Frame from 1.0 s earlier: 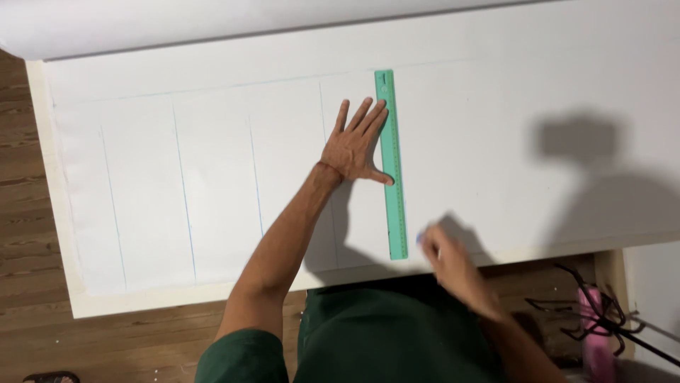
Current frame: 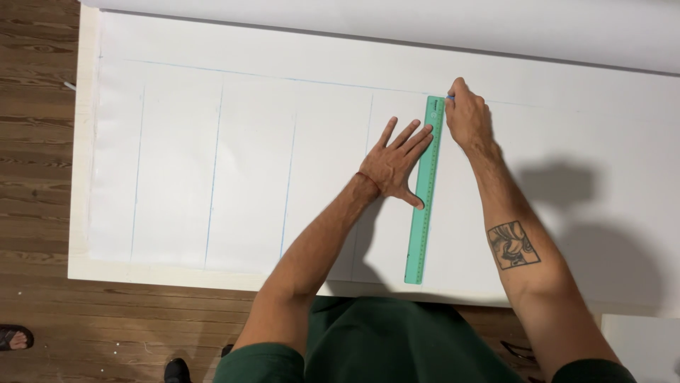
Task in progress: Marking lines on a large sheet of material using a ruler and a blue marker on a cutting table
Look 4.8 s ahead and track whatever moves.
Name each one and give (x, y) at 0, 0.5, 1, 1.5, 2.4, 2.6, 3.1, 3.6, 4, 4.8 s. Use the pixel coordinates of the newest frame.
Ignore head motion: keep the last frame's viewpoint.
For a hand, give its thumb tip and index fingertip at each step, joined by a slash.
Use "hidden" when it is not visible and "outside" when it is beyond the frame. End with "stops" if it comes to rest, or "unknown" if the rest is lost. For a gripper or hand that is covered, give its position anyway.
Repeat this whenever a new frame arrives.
green plastic ruler: (424, 190) (403, 198) (477, 216) (505, 206) (507, 203) (508, 204) (504, 202) (505, 202) (503, 197) (570, 216)
small blue marker: (450, 97) (490, 251) (571, 266) (616, 286) (566, 175) (539, 126) (527, 106) hidden hidden (657, 304)
left hand: (425, 211)/(432, 136) (403, 220)/(406, 143) (475, 235)/(485, 160) (508, 226)/(513, 151) (509, 224)/(515, 148) (508, 224)/(515, 149) (507, 222)/(512, 147) (507, 222)/(512, 147) (499, 218)/(511, 141) (565, 234)/(579, 160)
right hand: (447, 100)/(452, 96) (496, 253)/(495, 245) (577, 271)/(570, 259) (621, 289)/(622, 284) (576, 174)/(578, 168) (546, 121)/(548, 118) (527, 104)/(533, 104) (512, 177)/(518, 180) (511, 299)/(494, 314) (670, 309)/(656, 303)

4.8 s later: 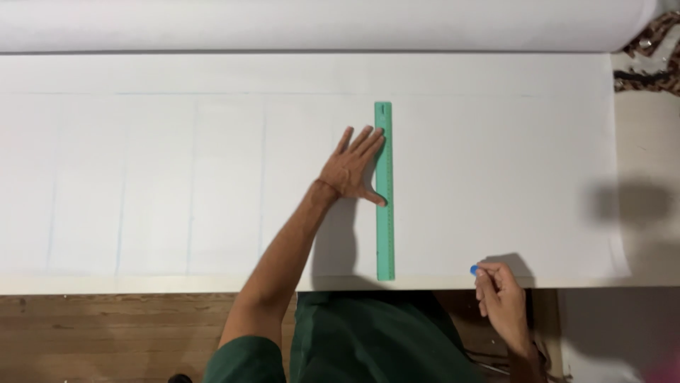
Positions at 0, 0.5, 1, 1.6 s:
small blue marker: (474, 269) (487, 269) (469, 214) (406, 104)
left hand: (384, 208)/(382, 136) (395, 200)/(394, 129) stops
right hand: (481, 273)/(476, 269) (495, 272)/(490, 269) (477, 216)/(475, 212) (406, 102)/(410, 100)

